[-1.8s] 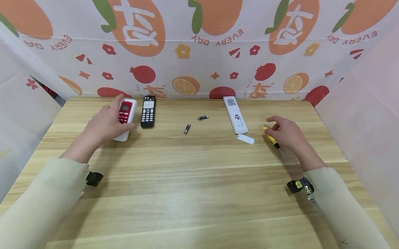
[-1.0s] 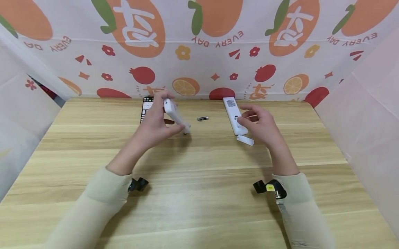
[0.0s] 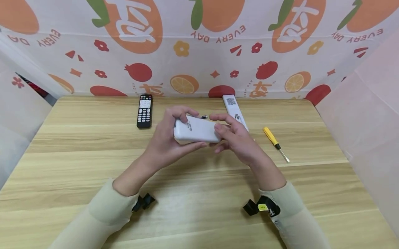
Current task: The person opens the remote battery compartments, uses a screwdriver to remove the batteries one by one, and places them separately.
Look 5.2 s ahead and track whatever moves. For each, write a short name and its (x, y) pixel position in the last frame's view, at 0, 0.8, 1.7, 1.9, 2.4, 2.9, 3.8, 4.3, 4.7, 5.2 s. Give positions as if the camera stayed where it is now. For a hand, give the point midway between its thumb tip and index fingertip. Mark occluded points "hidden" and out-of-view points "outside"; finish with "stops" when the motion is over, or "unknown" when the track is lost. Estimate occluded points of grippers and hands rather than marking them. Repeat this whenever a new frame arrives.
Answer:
white remote with red front: (198, 130) (197, 138) (197, 139) (197, 139) (194, 138) (196, 140) (194, 141) (192, 143) (190, 147) (186, 151)
short white battery cover: (214, 133) (212, 134) (215, 135) (215, 136) (219, 134) (243, 130) (243, 143) stops
yellow-handled screwdriver: (276, 143) (276, 143) (276, 143) (276, 143) (276, 143) hidden hidden hidden (267, 130) (263, 134)
black and gold battery: hidden hidden hidden hidden (210, 141) (211, 143) (210, 145) (207, 147) (205, 151) (199, 154)
green battery: hidden hidden hidden hidden (207, 134) (208, 135) (207, 137) (205, 140) (203, 144) (198, 148)
left hand: (185, 132) (195, 141) (194, 141) (194, 141) (192, 140) (193, 141) (192, 143) (190, 144) (188, 148) (183, 153)
right hand: (203, 121) (196, 130) (197, 130) (198, 130) (204, 129) (231, 123) (238, 151) (242, 132) (251, 130) (252, 133)

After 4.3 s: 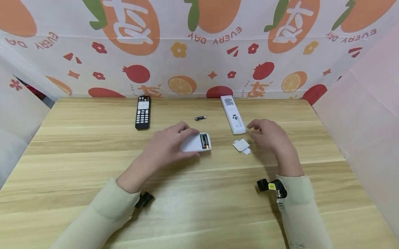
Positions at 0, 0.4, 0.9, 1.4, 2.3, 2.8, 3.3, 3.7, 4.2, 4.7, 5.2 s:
white remote with red front: (190, 143) (188, 147) (185, 152) stops
yellow-handled screwdriver: hidden (264, 130) (261, 134) (244, 129) (205, 134) (200, 137) (188, 138) (201, 134) (187, 143) (179, 148) (196, 138)
black and gold battery: (205, 147) (203, 151) (198, 154) (198, 154) (197, 153) (197, 153) (197, 153) (198, 153) (197, 152) stops
green battery: (203, 140) (201, 144) (197, 148) (196, 148) stops
left hand: (189, 144) (186, 149) (182, 153) (178, 154) stops
right hand: (240, 132) (249, 130) (250, 133) (231, 114) (200, 124) (192, 129) (174, 134) (192, 123) (171, 140) (167, 148) (182, 130)

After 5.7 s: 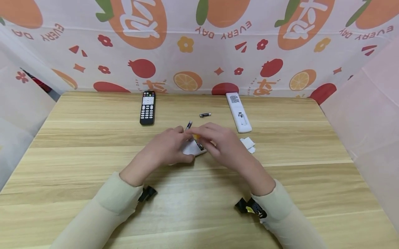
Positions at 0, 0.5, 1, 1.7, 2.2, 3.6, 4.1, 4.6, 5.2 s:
yellow-handled screwdriver: (198, 140) (201, 140) (197, 144) (202, 134) (201, 135) (196, 137) (181, 150) (189, 146) (200, 136)
black and gold battery: (201, 147) (200, 146) (206, 148) (213, 150) stops
right hand: (181, 136) (185, 135) (181, 142) (190, 127) (189, 128) (180, 131) (165, 150) (172, 147) (186, 131)

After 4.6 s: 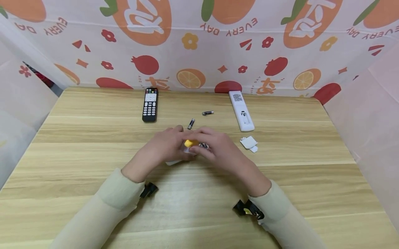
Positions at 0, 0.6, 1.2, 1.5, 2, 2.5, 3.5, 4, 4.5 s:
white remote with red front: (186, 151) (190, 148) (189, 148) (188, 149) (188, 151) (206, 138) (262, 107) (266, 107) (265, 112)
yellow-handled screwdriver: (192, 144) (203, 134) (210, 129) (212, 126) (248, 128) (274, 141) (291, 156) (288, 158) (288, 160)
green battery: hidden (205, 144) (211, 138) (213, 136) stops
left hand: (185, 147) (186, 148) (184, 147) (184, 148) (184, 146) (197, 138) (256, 112) (259, 111) (258, 116)
right hand: (175, 144) (189, 129) (195, 123) (199, 121) (237, 119) (262, 133) (277, 141) (272, 144) (272, 146)

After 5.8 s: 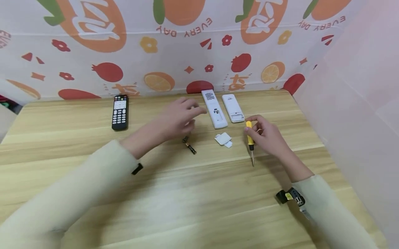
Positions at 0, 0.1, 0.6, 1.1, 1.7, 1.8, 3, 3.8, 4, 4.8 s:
yellow-handled screwdriver: (251, 142) (249, 141) (245, 138) (244, 139) (242, 139) (242, 139) (238, 139) stops
black remote: (120, 112) (120, 112) (120, 112) (120, 112) (120, 113) (121, 113) (142, 108) (180, 118) (187, 121) (184, 135)
black battery cover: hidden hidden hidden hidden hidden hidden (134, 119) (185, 131) (192, 134) (192, 137)
left hand: (190, 117) (176, 121) (126, 142) (119, 140) (116, 122) (117, 120) (120, 103) (167, 113) (170, 114) (176, 138)
right hand: (235, 125) (234, 124) (233, 123) (233, 124) (233, 126) (232, 126) (199, 114) (174, 116) (176, 118) (176, 132)

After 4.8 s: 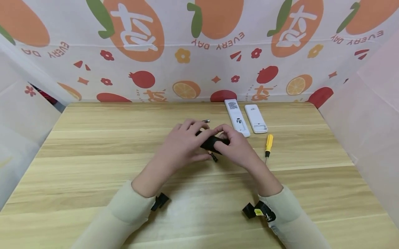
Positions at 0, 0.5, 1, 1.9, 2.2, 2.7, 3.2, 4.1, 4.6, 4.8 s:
yellow-handled screwdriver: (267, 151) (267, 151) (267, 151) (267, 151) (267, 151) (267, 151) (267, 151) (267, 150) (224, 142) (215, 145)
black remote: (209, 142) (209, 148) (207, 149) (206, 147) (208, 154) (205, 160) (200, 161) (199, 163) stops
black battery cover: (219, 145) (219, 148) (218, 149) (222, 142) (238, 131) (242, 142) (246, 146) (246, 146) hidden hidden
left hand: (204, 144) (204, 150) (203, 153) (199, 151) (201, 157) (199, 164) (192, 164) (188, 166) stops
right hand: (203, 139) (201, 139) (200, 141) (212, 140) (223, 127) (233, 145) (238, 140) (253, 136) (216, 128) (207, 133)

